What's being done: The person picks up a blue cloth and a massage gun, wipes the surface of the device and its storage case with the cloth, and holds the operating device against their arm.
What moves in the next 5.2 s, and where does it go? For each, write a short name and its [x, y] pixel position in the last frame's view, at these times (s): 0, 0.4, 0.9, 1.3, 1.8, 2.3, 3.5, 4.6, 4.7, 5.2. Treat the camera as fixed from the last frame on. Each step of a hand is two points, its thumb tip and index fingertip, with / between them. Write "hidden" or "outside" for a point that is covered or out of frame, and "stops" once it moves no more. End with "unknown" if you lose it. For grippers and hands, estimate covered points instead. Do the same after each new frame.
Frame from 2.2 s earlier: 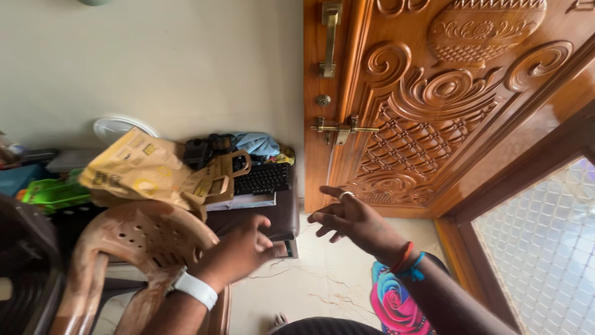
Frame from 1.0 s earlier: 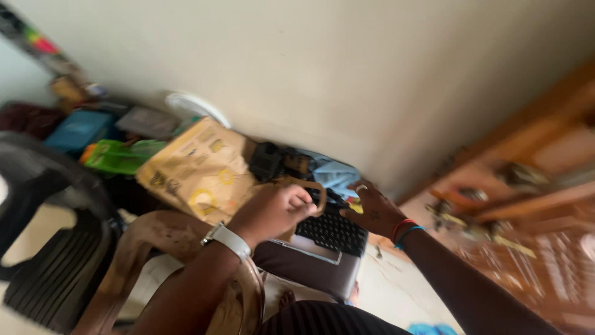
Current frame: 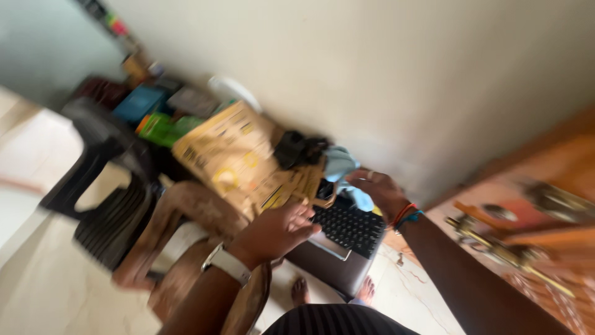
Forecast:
light blue cloth: [346, 175] [311, 243] outside outside hidden outside outside outside outside outside
left hand: [317, 228]/[308, 212] outside outside unknown
right hand: [349, 181]/[348, 179] outside unknown

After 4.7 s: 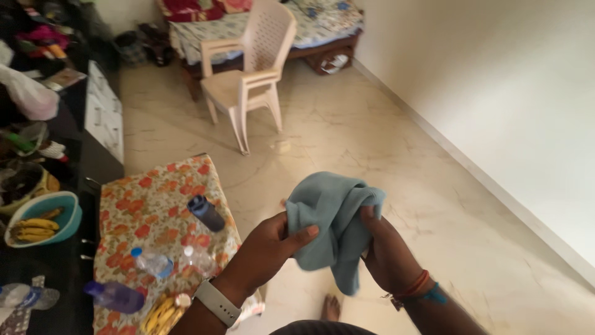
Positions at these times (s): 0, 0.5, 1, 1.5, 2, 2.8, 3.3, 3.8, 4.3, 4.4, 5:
light blue cloth: [335, 221] [303, 149] [262, 88] [245, 33] [226, 15] outside outside outside outside outside outside
left hand: [314, 229]/[316, 231] [262, 154]/[263, 162] [213, 80]/[222, 90] [201, 35]/[202, 38] [204, 27]/[202, 29] outside outside outside outside outside outside
right hand: [370, 204]/[340, 203] [334, 121]/[321, 136] [293, 64]/[284, 75] [268, 12]/[257, 13] outside outside outside outside outside outside outside

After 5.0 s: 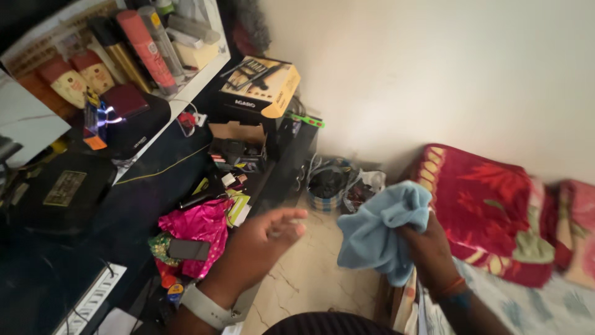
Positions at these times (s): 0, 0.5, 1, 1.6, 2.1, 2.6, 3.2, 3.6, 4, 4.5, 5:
light blue cloth: [385, 229] [373, 146] [358, 100] [336, 87] [275, 117] [245, 128] [260, 136] [235, 169] [216, 223] [223, 208] [176, 172]
grey folding rack stand: [251, 74] [251, 74] [251, 74] [251, 74] [274, 81] [256, 80] [236, 97] [199, 180] [171, 227] [170, 213] [154, 252]
left hand: [300, 232]/[302, 218] [375, 157]/[354, 121] [366, 89]/[336, 67] [333, 90]/[325, 75] [270, 113]/[250, 111] [241, 125]/[215, 127] [232, 123]/[216, 125] [134, 217]/[182, 145] [126, 271]/[165, 222] [115, 264]/[145, 243] [57, 327]/[123, 200]
right hand: [398, 223]/[398, 209] [376, 144]/[368, 128] [382, 101]/[359, 103] [362, 77]/[347, 81] [293, 79]/[286, 62] [270, 83]/[264, 81] [278, 81]/[272, 78] [250, 148]/[234, 157] [220, 202]/[171, 126] [231, 190]/[205, 181] [206, 159]/[145, 112]

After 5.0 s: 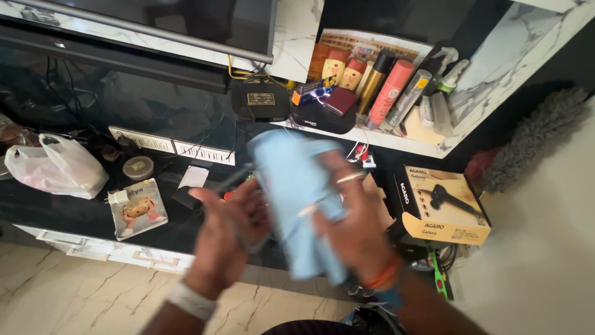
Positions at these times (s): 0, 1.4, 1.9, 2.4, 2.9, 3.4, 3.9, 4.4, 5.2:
light blue cloth: [299, 197] [361, 211] [351, 210] [290, 187] [274, 171] [254, 159] [240, 168] [238, 174] [240, 208]
grey folding rack stand: [247, 207] [244, 187] [257, 191] [265, 200] [241, 211] [219, 207] [201, 217] [211, 188] [158, 219]
left hand: [195, 190]/[269, 176] [185, 178]/[212, 189] [204, 174]/[228, 188] [250, 161]/[270, 199] [175, 175]/[242, 187] [131, 176]/[225, 177] [100, 179]/[200, 173] [204, 185]/[219, 185] [188, 187]/[231, 213]
right hand: [317, 211]/[327, 160] [372, 205]/[374, 190] [359, 202]/[362, 175] [293, 177]/[304, 147] [273, 171]/[282, 144] [255, 152]/[258, 135] [254, 169]/[235, 145] [251, 164]/[244, 125] [245, 216]/[219, 177]

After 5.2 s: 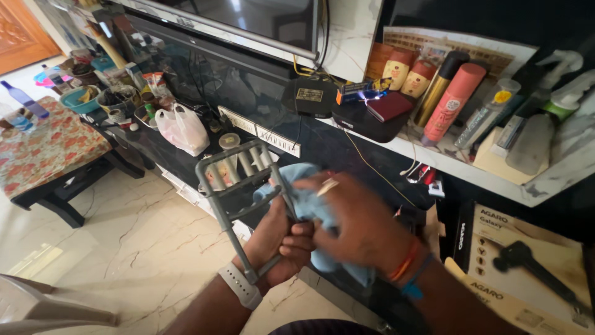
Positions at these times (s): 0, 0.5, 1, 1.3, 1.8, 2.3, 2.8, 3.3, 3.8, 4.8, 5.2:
light blue cloth: [316, 216] [269, 201] [183, 215] [187, 209] [195, 214] [191, 231] [228, 218] [244, 213] [239, 199] [244, 213] [203, 194]
grey folding rack stand: [249, 205] [246, 210] [304, 172] [302, 173] [295, 183] [276, 194] [256, 224] [261, 214] [264, 189] [241, 186] [281, 182]
left hand: [280, 186]/[309, 220] [309, 240]/[311, 196] [174, 205]/[193, 212] [177, 200]/[198, 210] [191, 205]/[203, 215] [197, 222]/[201, 224] [233, 210]/[252, 222] [250, 205]/[265, 212] [229, 193]/[254, 187] [239, 214]/[259, 209] [188, 197]/[195, 194]
right hand: [319, 225]/[304, 182] [273, 303]/[251, 216] [343, 150]/[305, 169] [355, 147]/[335, 177] [338, 160]/[331, 190] [294, 188]/[277, 195] [281, 208]/[269, 219] [270, 254]/[263, 193] [269, 230]/[277, 178] [248, 221]/[252, 176] [290, 208]/[308, 181]

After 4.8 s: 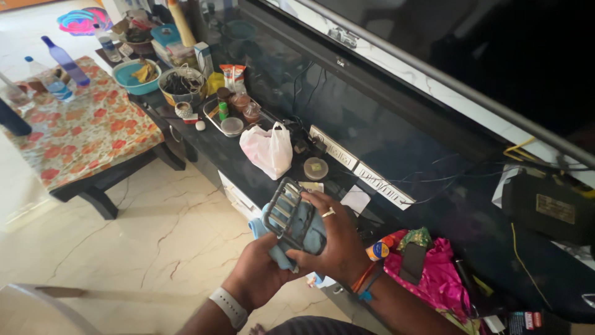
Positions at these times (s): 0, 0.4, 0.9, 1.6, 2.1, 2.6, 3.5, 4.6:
light blue cloth: [284, 233] [237, 199] [217, 214] [220, 214] [251, 220] [326, 299] outside hidden
grey folding rack stand: [294, 218] [347, 213] [346, 211] [307, 219] [307, 219] [307, 219] [307, 219] hidden
left hand: [278, 233]/[303, 230] [218, 202]/[226, 195] [206, 213]/[218, 213] [213, 215]/[224, 218] [244, 220]/[253, 226] [333, 288]/[334, 292] outside outside
right hand: [291, 254]/[307, 194] [342, 233]/[367, 198] [354, 205]/[354, 213] [331, 224]/[331, 224] [328, 240]/[325, 240] outside/[337, 258] outside unknown

